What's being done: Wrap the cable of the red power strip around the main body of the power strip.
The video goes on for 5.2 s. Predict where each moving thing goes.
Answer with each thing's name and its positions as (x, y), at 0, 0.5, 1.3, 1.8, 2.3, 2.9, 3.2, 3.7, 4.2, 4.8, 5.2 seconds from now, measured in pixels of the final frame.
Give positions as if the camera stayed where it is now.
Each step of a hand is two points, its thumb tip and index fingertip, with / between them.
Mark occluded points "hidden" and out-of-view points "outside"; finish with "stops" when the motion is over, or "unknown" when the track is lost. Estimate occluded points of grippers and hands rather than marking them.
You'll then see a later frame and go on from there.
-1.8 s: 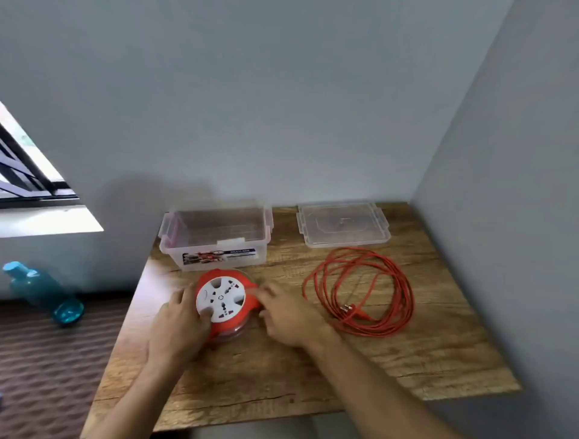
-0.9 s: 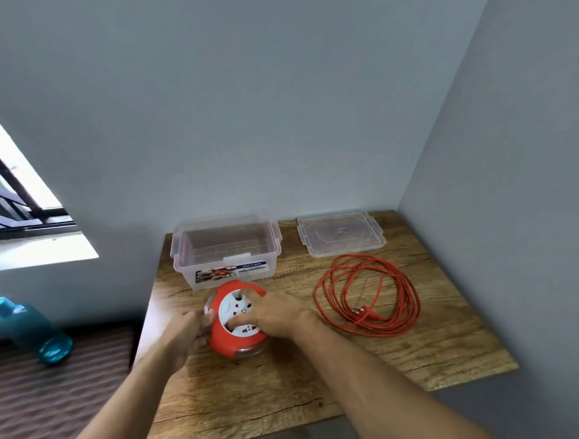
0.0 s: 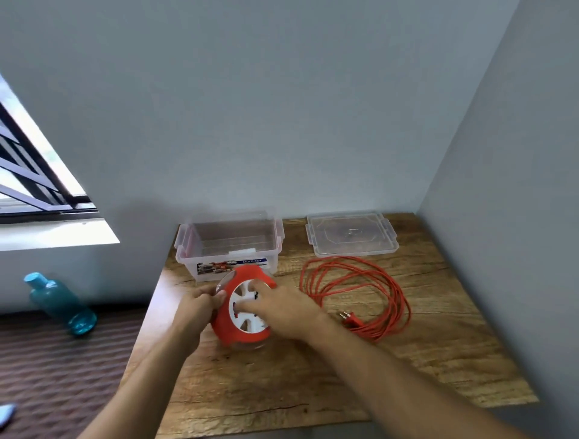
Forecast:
red and white round power strip reel: (246, 307) (248, 308) (240, 304) (249, 291) (256, 280) (254, 293) (265, 267) (263, 266) (255, 260) (265, 272) (260, 273)
red power cable with plug: (356, 297) (360, 294) (339, 293) (340, 292) (334, 288) (325, 321) (340, 282) (334, 297) (330, 293) (353, 280) (351, 275)
left hand: (220, 296)/(229, 290) (231, 285)/(237, 283) (223, 282)/(228, 280) (236, 267)/(242, 268) (238, 263)/(244, 258) (244, 259)/(251, 263) (245, 251)/(257, 247) (237, 252)/(243, 249) (228, 247)/(235, 245) (242, 255)/(247, 252) (238, 259)/(244, 255)
right hand: (259, 319)/(235, 304) (279, 325)/(244, 318) (255, 315)/(238, 294) (250, 306)/(239, 273) (263, 276)/(274, 263) (287, 303)/(250, 306) (256, 283)/(265, 246) (314, 276)/(305, 268) (329, 299)/(318, 297) (278, 279)/(269, 254) (275, 294)/(250, 271)

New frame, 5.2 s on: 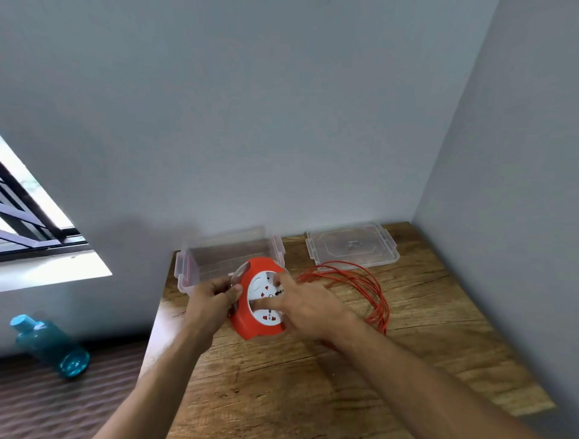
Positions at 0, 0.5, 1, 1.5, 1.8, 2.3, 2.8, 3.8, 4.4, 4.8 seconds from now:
red and white round power strip reel: (261, 298) (279, 298) (286, 291) (276, 299) (258, 292) (262, 297) (264, 300) (268, 292) (261, 252) (260, 281)
red power cable with plug: (356, 292) (360, 304) (360, 300) (350, 319) (357, 306) (377, 302) (372, 303) (372, 303) (362, 302) (353, 330)
left hand: (238, 285)/(244, 281) (254, 292)/(257, 277) (269, 297)/(263, 278) (247, 288)/(249, 281) (224, 287)/(229, 281) (235, 286)/(242, 285) (255, 298)/(253, 290) (251, 277)/(257, 280) (249, 254)/(249, 251) (241, 262)/(239, 281)
right hand: (279, 319)/(251, 297) (270, 309)/(282, 272) (284, 281)/(298, 284) (322, 294)/(315, 294) (368, 274)/(373, 276) (278, 311)/(265, 292) (266, 310)/(258, 276) (289, 305)/(260, 291) (261, 240)/(277, 232) (297, 290)/(259, 284)

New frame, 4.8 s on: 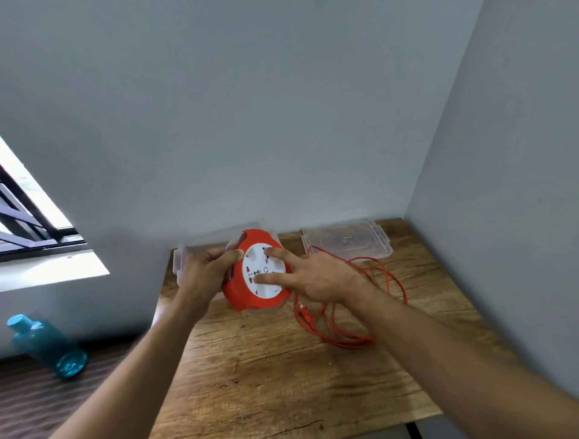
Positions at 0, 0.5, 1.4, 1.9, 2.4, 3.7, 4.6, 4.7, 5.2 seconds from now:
red and white round power strip reel: (258, 271) (258, 277) (264, 278) (267, 291) (273, 274) (269, 273) (257, 296) (261, 285) (268, 239)
red power cable with plug: (348, 315) (343, 311) (364, 297) (367, 283) (360, 297) (371, 299) (345, 336) (342, 333) (334, 307)
left hand: (240, 253)/(238, 271) (250, 245)/(255, 252) (246, 262)/(248, 276) (258, 260)/(263, 270) (265, 263)/(261, 266) (259, 254)/(257, 254) (259, 258)/(259, 267) (258, 250)/(260, 256) (255, 221)/(255, 224)
right hand: (293, 278)/(257, 274) (290, 286)/(250, 289) (283, 272)/(288, 268) (293, 301)/(259, 303) (276, 267)/(268, 281) (271, 264)/(283, 263) (291, 301)/(255, 308) (288, 291)/(253, 290) (277, 229)/(278, 238)

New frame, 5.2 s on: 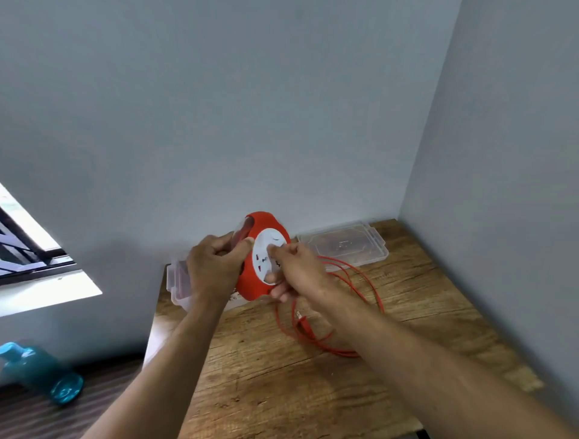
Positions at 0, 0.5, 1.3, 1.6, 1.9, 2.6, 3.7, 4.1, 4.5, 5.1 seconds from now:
red and white round power strip reel: (262, 255) (263, 295) (269, 275) (264, 281) (263, 296) (272, 282) (271, 275) (273, 281) (267, 284) (277, 284)
red power cable with plug: (333, 321) (335, 345) (358, 301) (355, 303) (333, 345) (370, 310) (356, 313) (333, 353) (332, 354) (357, 314)
left hand: (248, 238)/(248, 241) (256, 262)/(253, 274) (264, 259)/(263, 253) (251, 256)/(254, 260) (261, 260)/(264, 262) (259, 262)/(262, 265) (261, 251)/(261, 256) (257, 257)/(263, 256) (256, 258)/(258, 258) (270, 265)/(272, 260)
right hand: (271, 244)/(273, 253) (297, 292)/(262, 308) (265, 271)/(281, 269) (292, 296)/(266, 275) (298, 301)/(265, 310) (278, 278)/(289, 272) (263, 290)/(272, 253) (294, 301)/(270, 282) (277, 295)/(259, 269) (272, 299)/(283, 261)

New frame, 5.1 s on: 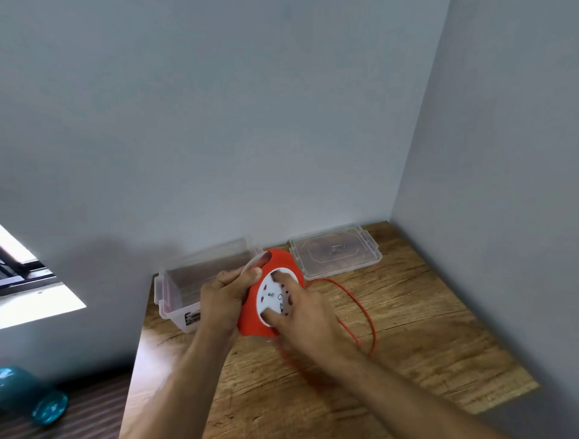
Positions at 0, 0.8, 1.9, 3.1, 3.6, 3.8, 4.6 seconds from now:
red and white round power strip reel: (271, 293) (273, 317) (270, 298) (259, 315) (268, 280) (261, 283) (254, 307)
red power cable with plug: (353, 321) (334, 363) (360, 314) (351, 368) (365, 323) (365, 321) (341, 371)
left hand: (262, 274)/(264, 269) (266, 278)/(273, 274) (257, 274)/(258, 273) (261, 270)/(274, 272) (257, 258)/(257, 261) (245, 264)/(246, 266) (258, 267)/(259, 273)
right hand: (265, 309)/(275, 268) (300, 332)/(270, 333) (264, 298)/(280, 277) (285, 308)/(256, 325) (256, 284)/(278, 258) (271, 292)/(277, 261) (284, 306)/(255, 319)

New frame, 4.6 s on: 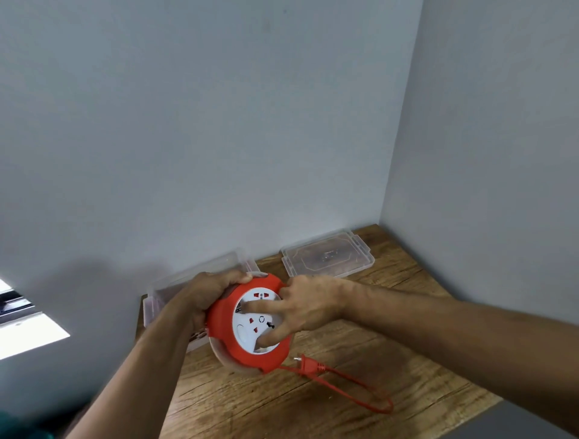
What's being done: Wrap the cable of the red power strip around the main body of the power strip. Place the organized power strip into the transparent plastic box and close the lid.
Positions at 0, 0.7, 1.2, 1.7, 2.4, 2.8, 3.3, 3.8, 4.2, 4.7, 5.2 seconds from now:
red and white round power strip reel: (251, 324) (260, 298) (254, 317) (257, 317) (270, 326) (297, 383) (296, 384) (305, 383) (305, 397) (244, 271) (262, 313)
red power cable with plug: (344, 384) (302, 357) (303, 365) (299, 369) (334, 353) (349, 346) (347, 351) (345, 356) (359, 366) (310, 267) (305, 320)
transparent plastic box: (199, 294) (199, 294) (199, 294) (199, 294) (199, 294) (199, 294) (203, 304) (262, 303) (265, 307) stops
left hand: (253, 282)/(253, 287) (246, 277)/(248, 277) (238, 280)/(250, 272) (249, 279)/(254, 273) (252, 305)/(256, 294) (281, 395)/(279, 396) (280, 392)/(275, 395) (290, 398)/(282, 395) (292, 416)/(283, 409) (220, 278)/(218, 272) (246, 298)/(240, 285)
right hand: (281, 321)/(252, 337) (252, 304)/(270, 270) (286, 333)/(252, 324) (265, 332)/(242, 306) (259, 339)/(275, 294) (297, 386)/(282, 352) (240, 281)/(258, 283) (312, 303)/(316, 299) (315, 285)/(324, 294) (259, 264)/(262, 249) (274, 313)/(277, 298)

